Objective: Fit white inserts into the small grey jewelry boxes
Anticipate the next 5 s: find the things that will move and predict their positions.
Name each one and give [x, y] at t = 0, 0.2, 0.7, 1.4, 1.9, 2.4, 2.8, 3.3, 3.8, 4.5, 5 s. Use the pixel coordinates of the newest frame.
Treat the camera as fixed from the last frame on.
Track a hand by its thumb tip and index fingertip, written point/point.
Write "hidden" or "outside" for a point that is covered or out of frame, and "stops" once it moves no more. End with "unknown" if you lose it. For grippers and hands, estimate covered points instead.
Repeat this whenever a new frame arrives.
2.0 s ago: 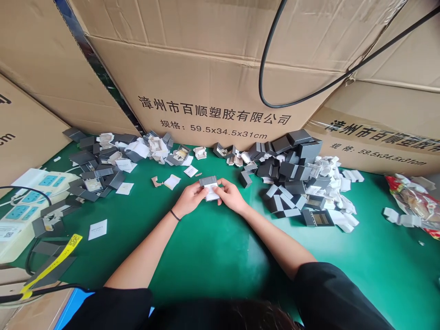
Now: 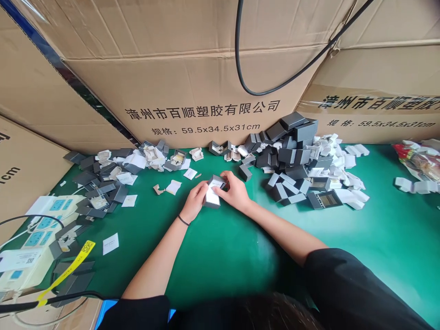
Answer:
grey jewelry box with white lining: [214, 191] [215, 193] [204, 182] [221, 187] [219, 184] [211, 178] [261, 158] [308, 133] hidden hidden hidden
small grey hinged jewelry box: [176, 159] [176, 159] [176, 159] [176, 159] [176, 159] [176, 159] [176, 159] [176, 159] [176, 159] [189, 159] [214, 184]
left hand: [207, 185]/[213, 183] [209, 185]/[215, 185] [202, 186]/[200, 175] [217, 198]/[220, 187] [215, 193]/[216, 181] [210, 185]/[206, 173] [262, 168]/[257, 151] [303, 152]/[310, 135] [240, 181]/[245, 166] [192, 169]/[186, 156] [204, 180]/[203, 171]
right hand: [215, 188]/[220, 177] [216, 186]/[218, 184] [219, 180]/[220, 181] [215, 192]/[215, 189] [216, 188]/[215, 184] [212, 186]/[210, 174] [261, 163]/[256, 162] [316, 166]/[318, 156] [279, 170]/[273, 177] [211, 182]/[211, 183] [218, 178]/[215, 176]

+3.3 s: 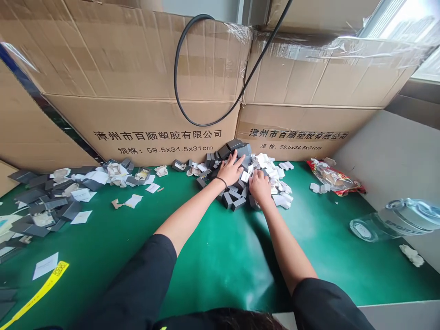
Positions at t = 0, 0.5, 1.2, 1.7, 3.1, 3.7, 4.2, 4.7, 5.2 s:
small grey hinged jewelry box: [140, 176] [140, 176] [151, 176] [173, 197] [135, 194] [156, 195] [162, 197] stops
small white paper liner: hidden hidden hidden hidden [150, 180] [168, 179] [161, 196] stops
left hand: [240, 167]/[244, 155] [194, 192]/[198, 180] [152, 183]/[148, 173] [161, 192]/[163, 185] [127, 192]/[138, 187] [149, 190]/[158, 188] [155, 191]/[160, 186] stops
right hand: [251, 178]/[254, 171] [216, 178]/[216, 186] [169, 195]/[171, 197] [174, 190]/[174, 189] [151, 180]/[150, 183] [172, 188]/[172, 189] [164, 200]/[163, 204] stops

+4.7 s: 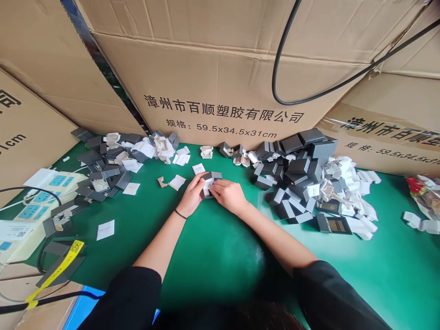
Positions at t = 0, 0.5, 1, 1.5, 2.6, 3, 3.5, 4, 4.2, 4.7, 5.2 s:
small grey hinged jewelry box: [210, 183] [208, 183] [206, 182] [206, 184] [214, 187] [216, 188] [208, 184] [201, 179] [184, 176] [185, 177] [210, 183]
small white paper liner: [209, 184] [208, 184] [205, 182] [204, 186] [212, 189] [213, 190] [207, 182] [200, 178] [184, 176] [185, 178] [208, 184]
white square card insert: [199, 169] [199, 169] [199, 169] [199, 169] [199, 169] [199, 169] [199, 169] [199, 169] [199, 169] [209, 171] [220, 172]
left hand: [206, 178]/[210, 173] [205, 179]/[208, 173] [201, 177]/[205, 170] [201, 177]/[205, 172] [211, 182]/[214, 174] [216, 188]/[217, 176] [210, 191]/[210, 175] [201, 186]/[200, 171] [183, 178]/[178, 170] [182, 177]/[180, 172] [206, 181]/[209, 169]
right hand: [211, 188]/[213, 193] [214, 191]/[211, 193] [216, 194]/[207, 190] [214, 188]/[207, 180] [216, 181]/[216, 182] [220, 185]/[220, 190] [214, 185]/[211, 180] [213, 184]/[206, 179] [211, 178]/[208, 167] [206, 172]/[209, 171] [226, 173]/[223, 173]

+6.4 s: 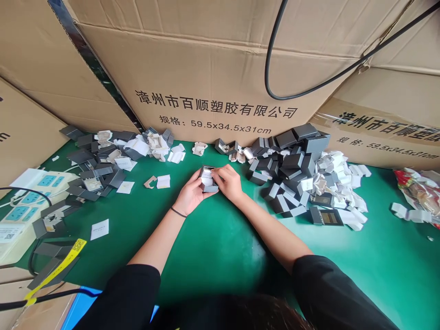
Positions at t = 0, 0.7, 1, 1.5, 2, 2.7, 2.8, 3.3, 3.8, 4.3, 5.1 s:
small grey hinged jewelry box: [209, 180] [203, 187] [184, 180] [183, 181] [182, 183] [196, 186] [199, 187] [199, 188] [201, 186] [198, 182] [202, 179]
white square card insert: [207, 175] [201, 185] [184, 179] hidden hidden hidden hidden hidden hidden hidden hidden
white folded box insert: [199, 148] [199, 148] [199, 148] [196, 150] [199, 169] [209, 173] [211, 173] [210, 174] [213, 173] [216, 171] [222, 171]
left hand: [203, 178]/[206, 168] [198, 173]/[204, 171] [185, 168]/[185, 165] [183, 168]/[186, 165] [181, 169]/[188, 165] [199, 174]/[204, 173] [200, 174]/[205, 174] [202, 176]/[207, 176] [203, 176]/[205, 174] [194, 176]/[194, 165] [200, 186]/[197, 165]
right hand: [214, 174]/[210, 176] [210, 182]/[200, 179] [220, 176]/[205, 172] [196, 154]/[197, 154] [209, 167]/[209, 171] [214, 181]/[214, 167] [215, 180]/[215, 167] [213, 181]/[211, 167] [213, 180]/[213, 169] [215, 178]/[217, 167] [223, 170]/[220, 168]

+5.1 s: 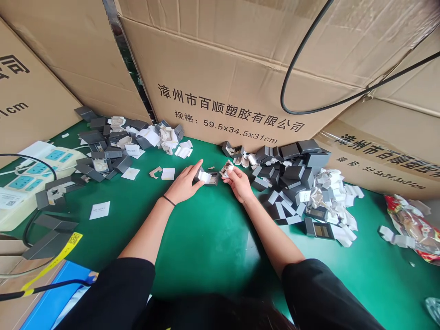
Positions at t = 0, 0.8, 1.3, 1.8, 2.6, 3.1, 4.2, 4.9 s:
white folded box insert: [227, 171] [214, 180] [214, 181] [215, 182] [216, 183] [215, 182] hidden hidden
left hand: [204, 182]/[204, 161] [209, 186]/[210, 164] [209, 186]/[212, 165] [209, 186]/[211, 165] [209, 186]/[210, 164] [208, 185]/[209, 163] [208, 184]/[211, 164] [208, 184]/[212, 166]
right hand: [228, 170]/[225, 168] [214, 187]/[212, 174] [214, 189]/[214, 181] [215, 190]/[214, 184] [219, 185]/[217, 178] [211, 187]/[210, 179] [212, 187]/[209, 185] [211, 188]/[210, 187]

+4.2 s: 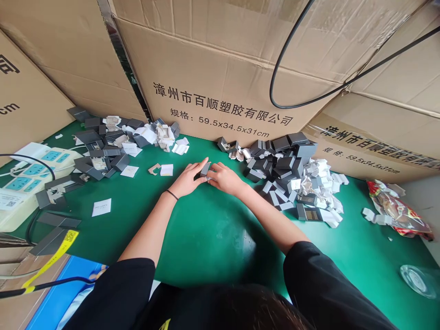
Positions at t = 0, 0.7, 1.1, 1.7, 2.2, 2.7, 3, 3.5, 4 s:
right hand: [210, 181]/[208, 179] [209, 181]/[208, 181] [209, 184]/[208, 178] [211, 190]/[206, 182] [209, 186]/[206, 181] [212, 186]/[207, 183] [211, 187]/[207, 182] [218, 192]/[207, 181] [213, 171]/[214, 178]

